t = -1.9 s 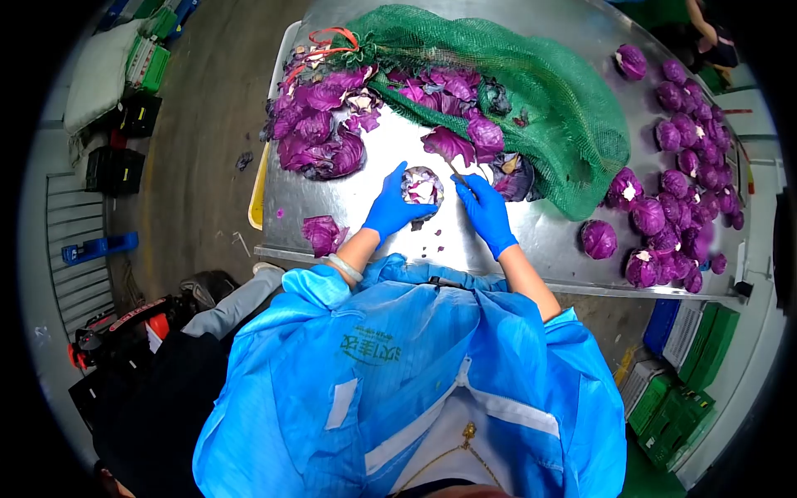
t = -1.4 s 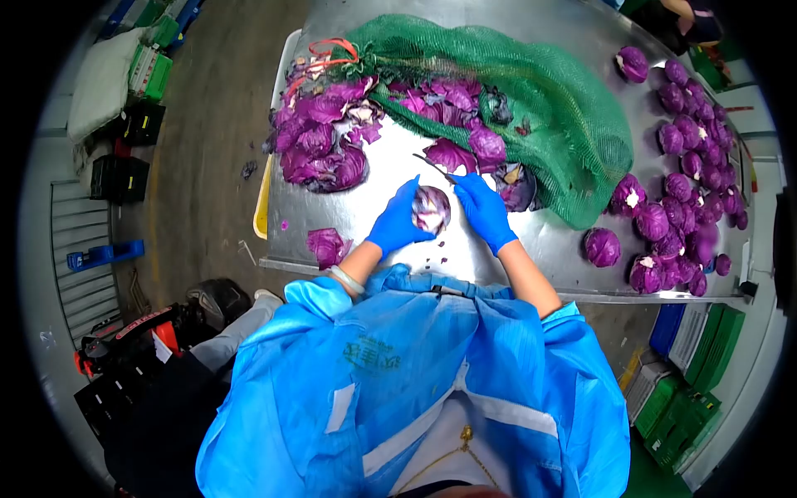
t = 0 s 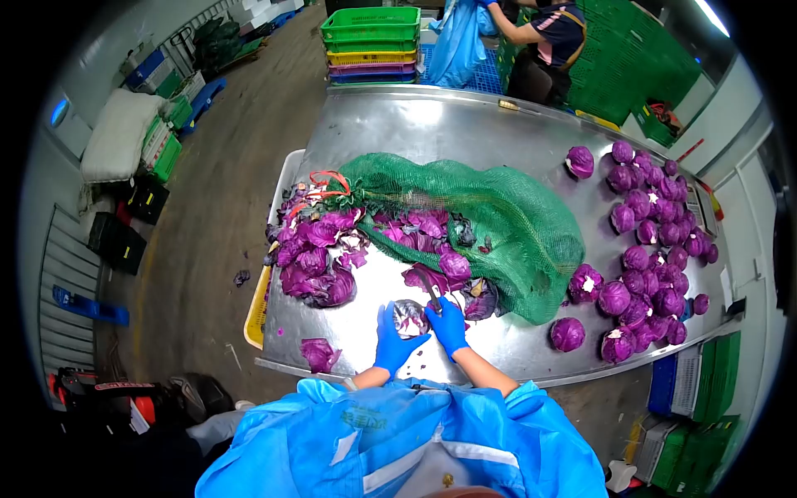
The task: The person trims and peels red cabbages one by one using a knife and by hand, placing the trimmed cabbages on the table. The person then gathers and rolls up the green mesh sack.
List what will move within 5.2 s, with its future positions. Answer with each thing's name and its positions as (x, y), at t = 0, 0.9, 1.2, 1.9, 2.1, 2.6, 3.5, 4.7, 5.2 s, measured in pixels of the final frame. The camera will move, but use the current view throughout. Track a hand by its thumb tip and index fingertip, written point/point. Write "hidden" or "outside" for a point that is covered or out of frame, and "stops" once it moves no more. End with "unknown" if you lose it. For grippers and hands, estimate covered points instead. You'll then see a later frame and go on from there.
curved knife with wooden handle: (432, 296) (435, 288) (432, 281) (443, 291) (451, 298) (446, 294) (435, 287) (414, 305) (428, 303)
large red cabbage: (408, 319) (419, 309) (425, 304) (411, 326) (410, 328) (420, 302) (409, 327) stops
left hand: (426, 336)/(391, 304) (427, 325)/(407, 291) (433, 323)/(416, 284) (416, 348)/(410, 308) (407, 348)/(408, 307) (433, 326)/(404, 288) (420, 349)/(395, 309) (396, 337)/(390, 328) (391, 327)/(388, 306)
right hand: (427, 310)/(432, 305) (443, 304)/(444, 297) (441, 294)/(441, 289) (448, 306)/(452, 298) (448, 306)/(451, 298) (432, 304)/(435, 295) (439, 301)/(452, 282) (414, 341)/(419, 313) (418, 334)/(424, 313)

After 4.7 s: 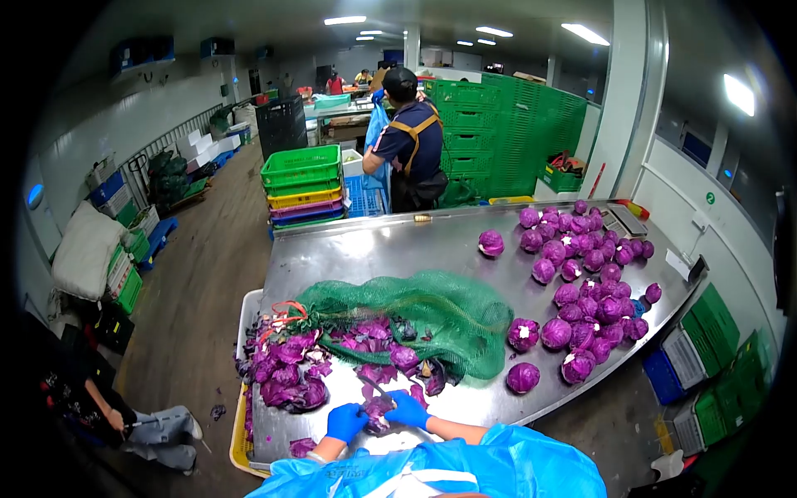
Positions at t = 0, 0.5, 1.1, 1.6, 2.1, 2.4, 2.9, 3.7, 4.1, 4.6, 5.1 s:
curved knife with wooden handle: (377, 388) (389, 387) (379, 396) (388, 400) (387, 402) (401, 378) (377, 367) (383, 390) (401, 381) (397, 399) (397, 385)
large red cabbage: (377, 415) (377, 411) (377, 409) (378, 409) (373, 412) (367, 406) (362, 388) (380, 408) (379, 407) (369, 417) (372, 419)
left hand: (369, 416)/(362, 411) (362, 408)/(356, 394) (371, 413)/(366, 397) (371, 410)/(365, 403) (350, 397)/(343, 394) (371, 402)/(354, 395) (344, 373)/(362, 375) (388, 412)/(369, 394) (387, 413)/(370, 394) (379, 427)/(355, 400) (380, 426)/(361, 407)
right hand: (385, 416)/(384, 396) (388, 412)/(388, 396) (386, 411)/(388, 395) (387, 409)/(387, 396) (387, 409)/(389, 402) (395, 391)/(400, 392) (372, 395)/(376, 367) (389, 402)/(396, 397) (404, 394)/(409, 392) (390, 410)/(393, 395) (399, 399)/(400, 388)

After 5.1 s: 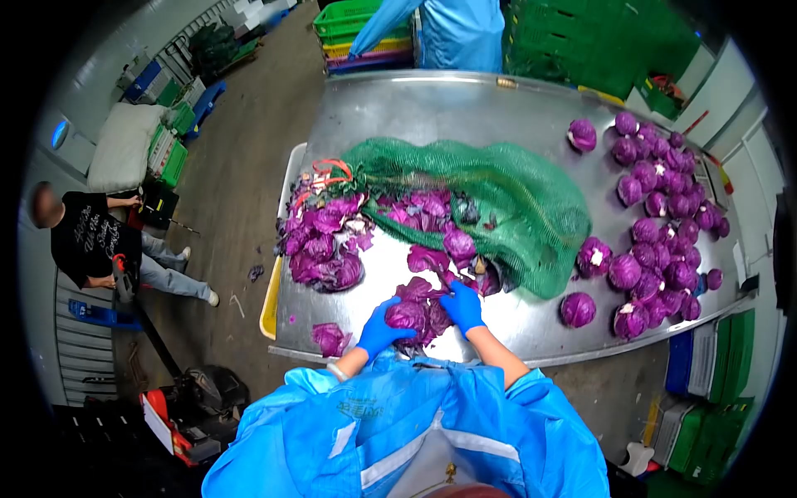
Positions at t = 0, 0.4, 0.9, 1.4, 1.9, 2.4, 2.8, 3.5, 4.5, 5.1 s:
curved knife with wooden handle: (443, 281) (434, 276) (448, 254) (434, 261) (438, 262) (465, 263) (436, 262) (448, 273) (490, 258) (454, 251)
large red cabbage: (406, 320) (399, 300) (393, 302) (397, 269) (400, 288) (391, 301) (406, 310) (408, 319) (396, 293) (404, 276)
left hand: (413, 332)/(396, 301) (414, 311)/(395, 280) (416, 313)/(391, 279) (414, 291)/(389, 259) (416, 300)/(390, 269) (380, 298)/(397, 280) (413, 313)/(420, 276) (416, 316)/(423, 281) (377, 278)/(403, 269) (394, 271)/(395, 251)
right hand: (441, 299)/(446, 285) (424, 309)/(434, 284) (449, 278)/(455, 275) (420, 284)/(429, 264) (435, 296)/(433, 272) (473, 289)/(474, 282) (429, 294)/(435, 279) (438, 305)/(442, 281) (471, 283)/(477, 266) (436, 278)/(442, 266)

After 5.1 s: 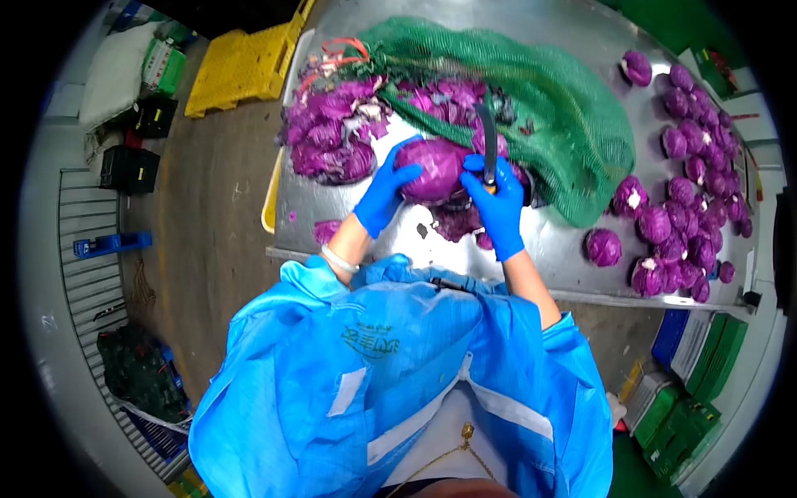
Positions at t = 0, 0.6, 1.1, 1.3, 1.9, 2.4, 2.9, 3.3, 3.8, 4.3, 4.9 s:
curved knife with wooden handle: (491, 149) (446, 153) (493, 160) (503, 157) (521, 200) (616, 299) (649, 223) (637, 143) (633, 207) (601, 198) (503, 166)
large red cabbage: (431, 171) (420, 155) (415, 149) (464, 162) (528, 224) (646, 277) (720, 223) hidden hidden hidden hidden
green mesh sack: (523, 93) (523, 93) (523, 93) (523, 93) (523, 93) (523, 93) (523, 93) (583, 110) (610, 154) (582, 140) (526, 104)
bunch of loose purple cabbage leaves: (461, 212) (461, 212) (461, 212) (461, 212) (461, 212) (462, 194) (357, 147) (327, 165) stops
left hand: (414, 163)/(417, 140) (393, 142)/(424, 143) (388, 144)/(428, 142) (406, 137)/(451, 145) (466, 237)/(489, 202) (491, 251)/(516, 234) (391, 174)/(394, 151) (409, 103)/(409, 96) (594, 157)/(597, 158) (569, 153)/(570, 149) (444, 180)/(441, 147)
right hand: (465, 178)/(474, 164) (429, 187)/(445, 157) (475, 195)/(496, 156) (460, 195)/(474, 160) (499, 236)/(511, 192) (648, 298)/(634, 282) (656, 206)/(651, 191) (627, 158)/(627, 156) (617, 224)/(643, 214) (587, 224)/(603, 198) (491, 184)/(498, 171)

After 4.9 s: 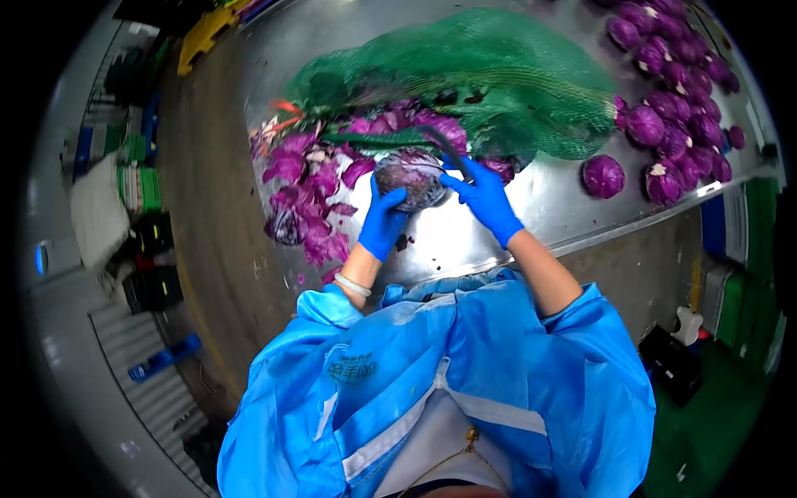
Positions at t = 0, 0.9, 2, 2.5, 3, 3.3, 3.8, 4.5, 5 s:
curved knife with wooden handle: (451, 152) (427, 216) (425, 186) (402, 190) (436, 165) (415, 199) (406, 188) (422, 163) (406, 187)
red cabbage with dark outer leaves: (410, 181) (400, 212) (405, 221) (409, 216) (401, 229) (404, 214) (408, 212) (403, 228) (409, 216)
left hand: (401, 195)/(388, 163) (421, 226)/(381, 194) (417, 235)/(385, 197) (428, 223)/(390, 196) (418, 243)/(385, 209) (408, 222)/(387, 203) (417, 217)/(390, 191) (413, 241)/(384, 216) (420, 231)/(397, 196)
right hand: (446, 177)/(450, 158) (436, 226)/(434, 223) (419, 212)/(428, 202) (417, 200)/(413, 189) (440, 177)/(446, 165) (418, 214)/(423, 192) (421, 202)/(418, 189) (427, 182)/(431, 160) (416, 223)/(419, 194)

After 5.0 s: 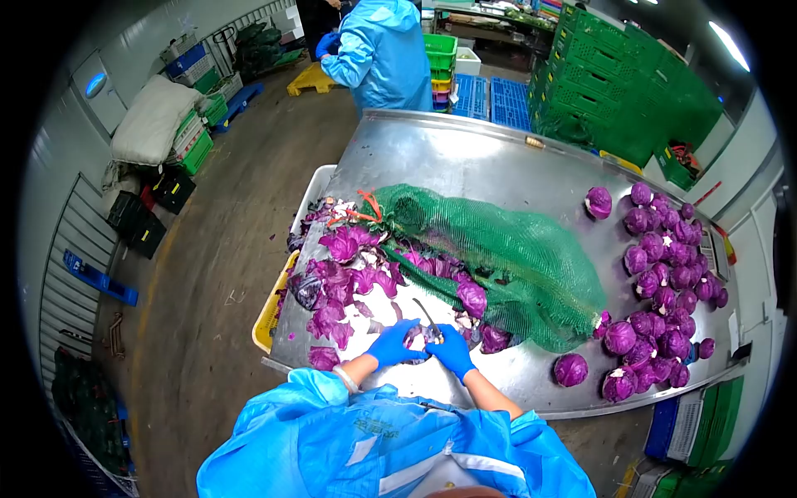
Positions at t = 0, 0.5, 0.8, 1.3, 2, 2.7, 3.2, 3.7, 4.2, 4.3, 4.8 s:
curved knife with wooden handle: (428, 320) (440, 321) (458, 317) (426, 324) (424, 328) (429, 325) (421, 318) (435, 306) (433, 302) (435, 299) (440, 298)
red cabbage with dark outer leaves: (421, 341) (429, 345) (417, 353) (404, 347) (410, 350) (398, 332) (413, 330) (411, 333) (413, 316) stops
left hand: (425, 355)/(419, 322) (436, 363)/(426, 326) (423, 373)/(419, 339) (404, 345)/(391, 330) (407, 356)/(399, 339) (375, 332)/(377, 313) (427, 343)/(404, 310) (419, 351)/(406, 317) (425, 339)/(406, 299) stops
right hand: (423, 349)/(434, 330) (441, 342)/(443, 334) (455, 336)/(458, 332) (415, 349)/(428, 336) (422, 352)/(431, 343) (426, 344)/(426, 339) (429, 330)/(428, 316) (431, 324)/(434, 319) (427, 326)/(440, 306) (427, 327)/(438, 307) (425, 323)/(440, 313)

